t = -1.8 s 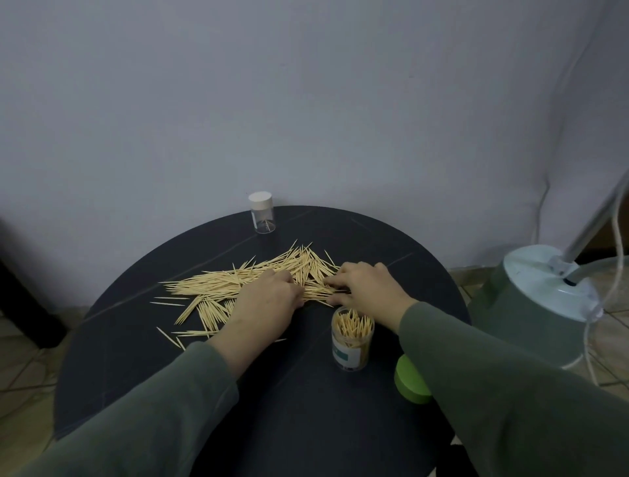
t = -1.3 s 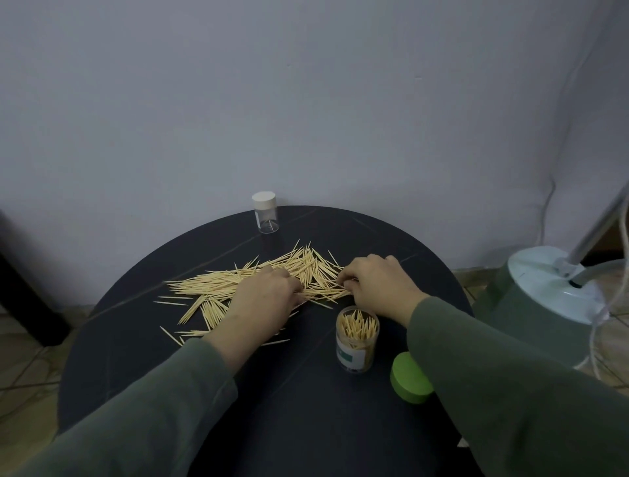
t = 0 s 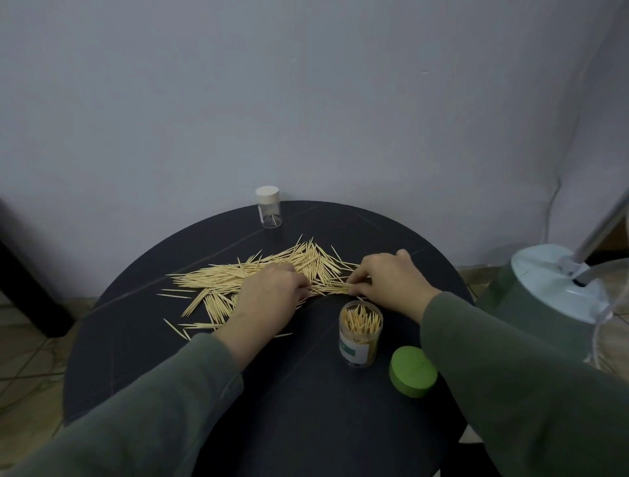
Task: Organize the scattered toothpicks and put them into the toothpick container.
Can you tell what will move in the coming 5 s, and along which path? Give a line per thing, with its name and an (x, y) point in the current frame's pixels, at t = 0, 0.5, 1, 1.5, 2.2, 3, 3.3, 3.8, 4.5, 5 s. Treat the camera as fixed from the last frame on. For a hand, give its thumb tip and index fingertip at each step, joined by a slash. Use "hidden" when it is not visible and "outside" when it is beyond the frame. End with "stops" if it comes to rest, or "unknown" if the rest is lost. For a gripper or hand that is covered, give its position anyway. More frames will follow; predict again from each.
small bunch of toothpicks: (340, 287) (350, 277) (350, 261) (367, 277) (365, 319) hidden hidden hidden hidden hidden
small bunch of toothpicks: hidden (310, 282) (323, 264) (340, 269) (359, 317) hidden hidden hidden hidden hidden
left hand: (311, 282)/(312, 277) (321, 279)/(316, 275) (331, 259)/(330, 255) (347, 263)/(345, 257) (366, 303)/(366, 279) (350, 301)/(360, 293) (294, 344)/(310, 335) (327, 315)/(324, 314) (319, 288)/(329, 273) (317, 286)/(321, 278)
right hand: (345, 284)/(343, 277) (346, 272)/(343, 265) (346, 268)/(345, 261) (356, 292)/(358, 289) (368, 336)/(352, 286) (368, 348)/(353, 307) (369, 313)/(366, 299) (370, 300)/(372, 293) (352, 283)/(352, 259) (352, 281)/(348, 274)

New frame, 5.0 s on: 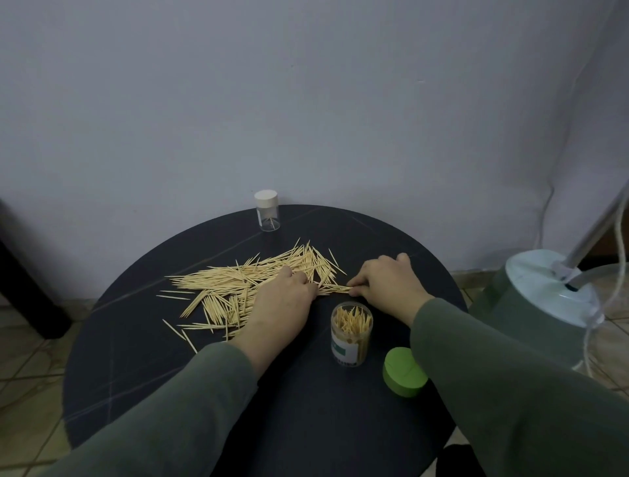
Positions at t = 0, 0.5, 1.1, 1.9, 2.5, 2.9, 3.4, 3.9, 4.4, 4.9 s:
small bunch of toothpicks: (334, 290) (332, 293) (353, 274) (345, 268) (349, 307) (350, 314) (349, 320) hidden hidden hidden
left hand: (314, 288)/(317, 280) (311, 287)/(312, 280) (317, 276)/(316, 275) (342, 269)/(348, 268) (343, 302)/(349, 296) (349, 297)/(360, 274) (361, 305)/(359, 303) (351, 320)/(346, 317) (342, 281)/(341, 284) (332, 312)/(330, 308)
right hand: (347, 284)/(344, 277) (348, 284)/(348, 279) (358, 272)/(354, 272) (348, 266)/(340, 260) (350, 302)/(346, 296) (361, 329)/(344, 286) (349, 335)/(339, 304) (350, 336)/(338, 304) (368, 337)/(347, 304) (349, 301)/(337, 291)

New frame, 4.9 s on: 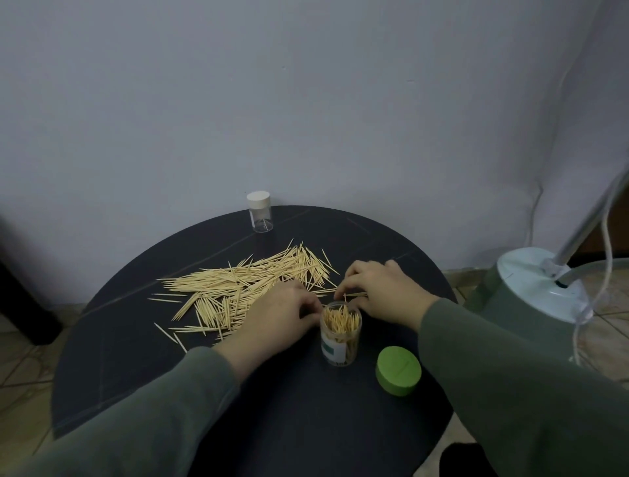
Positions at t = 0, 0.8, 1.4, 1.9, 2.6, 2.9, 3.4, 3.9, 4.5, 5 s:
small bunch of toothpicks: hidden (314, 295) (312, 295) (301, 280) (309, 241) (327, 268) (335, 293) (335, 297) (337, 317) hidden
small bunch of toothpicks: hidden (350, 298) (341, 296) (345, 272) (337, 266) (336, 283) (344, 312) (341, 323) hidden hidden
left hand: (325, 313)/(323, 309) (313, 292)/(310, 286) (309, 291)/(303, 286) (301, 273)/(302, 277) (307, 248)/(317, 243) (325, 270)/(338, 267) (333, 294)/(339, 288) (335, 292)/(345, 280) (339, 328)/(354, 274) (336, 316)/(346, 278)
right hand: (343, 301)/(330, 291) (355, 291)/(353, 289) (350, 295)/(352, 284) (350, 276)/(344, 275) (332, 272)/(328, 273) (330, 283)/(321, 282) (339, 307)/(338, 305) (344, 331)/(334, 290) (341, 333)/(331, 297) (341, 332)/(331, 299)

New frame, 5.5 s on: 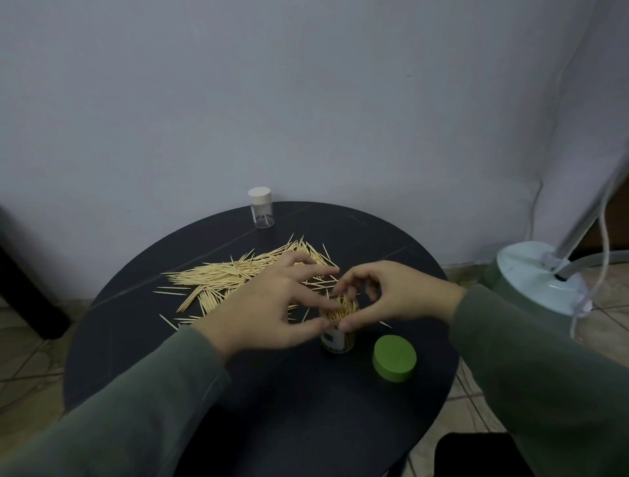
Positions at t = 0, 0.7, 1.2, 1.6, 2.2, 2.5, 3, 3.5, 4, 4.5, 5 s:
small bunch of toothpicks: hidden hidden hidden hidden hidden (309, 262) (312, 262) (315, 262) (322, 266) (329, 262) (324, 248)
left hand: (329, 318)/(345, 301) (309, 310)/(300, 308) (287, 289)/(288, 286) (297, 255)/(287, 252) (297, 254)/(287, 254) (300, 261)/(292, 258) (301, 257)/(291, 257) (299, 255)/(288, 258) (284, 252)/(284, 247) (293, 251)/(297, 246) (307, 244)/(308, 247)
right hand: (338, 323)/(330, 290) (366, 318)/(370, 312) (331, 284)/(329, 277) (312, 255)/(323, 248) (308, 257)/(317, 254) (314, 259)/(322, 260) (318, 258)/(326, 261) (323, 257)/(328, 257) (329, 262)/(330, 258) (333, 258)/(332, 256) (325, 245)/(323, 241)

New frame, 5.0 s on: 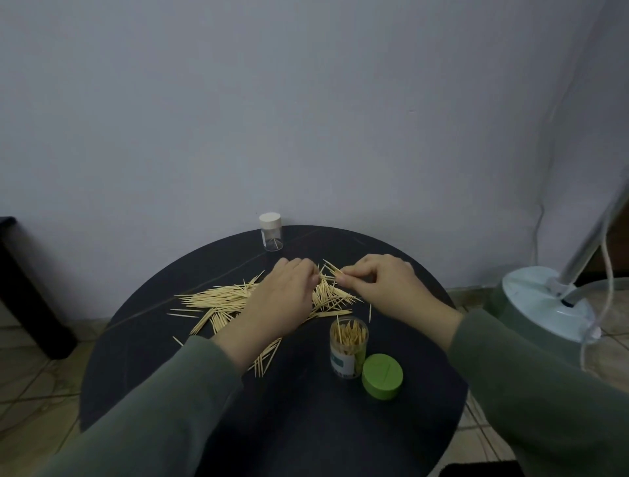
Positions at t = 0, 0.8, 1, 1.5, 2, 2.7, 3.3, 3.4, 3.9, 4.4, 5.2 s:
small bunch of toothpicks: (334, 273) (343, 299) (344, 300) (343, 303) (347, 306) (346, 320) (347, 328) (347, 330) hidden hidden hidden
left hand: (318, 270)/(318, 273) (338, 294)/(335, 304) (338, 295)/(337, 303) (342, 299)/(343, 297) (326, 285)/(345, 276) (351, 315)/(349, 293) (339, 306)/(349, 297) (337, 316)/(347, 308) (330, 330)/(364, 323) (330, 312)/(350, 306) (309, 318)/(309, 317)
right hand: (335, 271)/(333, 267) (339, 301)/(336, 303) (342, 304)/(338, 302) (338, 304)/(336, 308) (341, 311)/(338, 311) (348, 325)/(343, 322) (348, 347)/(341, 316) (347, 347)/(339, 317) (346, 346)/(344, 330) (357, 351)/(339, 316) (340, 304)/(342, 303)

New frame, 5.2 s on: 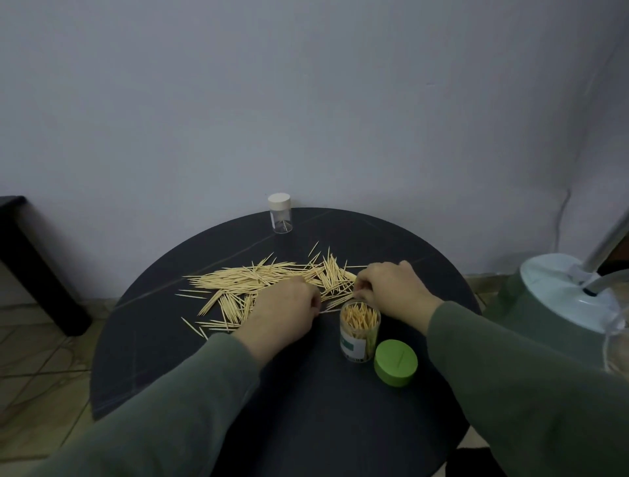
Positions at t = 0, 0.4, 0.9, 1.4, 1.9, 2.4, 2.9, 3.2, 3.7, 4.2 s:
small bunch of toothpicks: hidden hidden (335, 289) (342, 290) (354, 288) (365, 284) (362, 279) (357, 270) (356, 260) (355, 261)
small bunch of toothpicks: hidden hidden hidden hidden hidden hidden (316, 281) (318, 267) (323, 244) (342, 243)
left hand: (319, 301)/(319, 300) (316, 290)/(317, 272) (312, 287)/(311, 278) (332, 289)/(332, 276) (332, 286)/(327, 280) (326, 286)/(324, 282) (318, 277)/(317, 276) (319, 265)/(322, 269) (321, 248)/(330, 247) (340, 252)/(350, 252)
right hand: (351, 288)/(353, 287) (334, 289)/(332, 262) (344, 281)/(340, 276) (345, 283)/(340, 279) (358, 281)/(353, 272) (369, 278)/(365, 270) (364, 275)/(363, 272) (354, 273)/(352, 275) (357, 265)/(350, 265) (357, 270)/(350, 272)

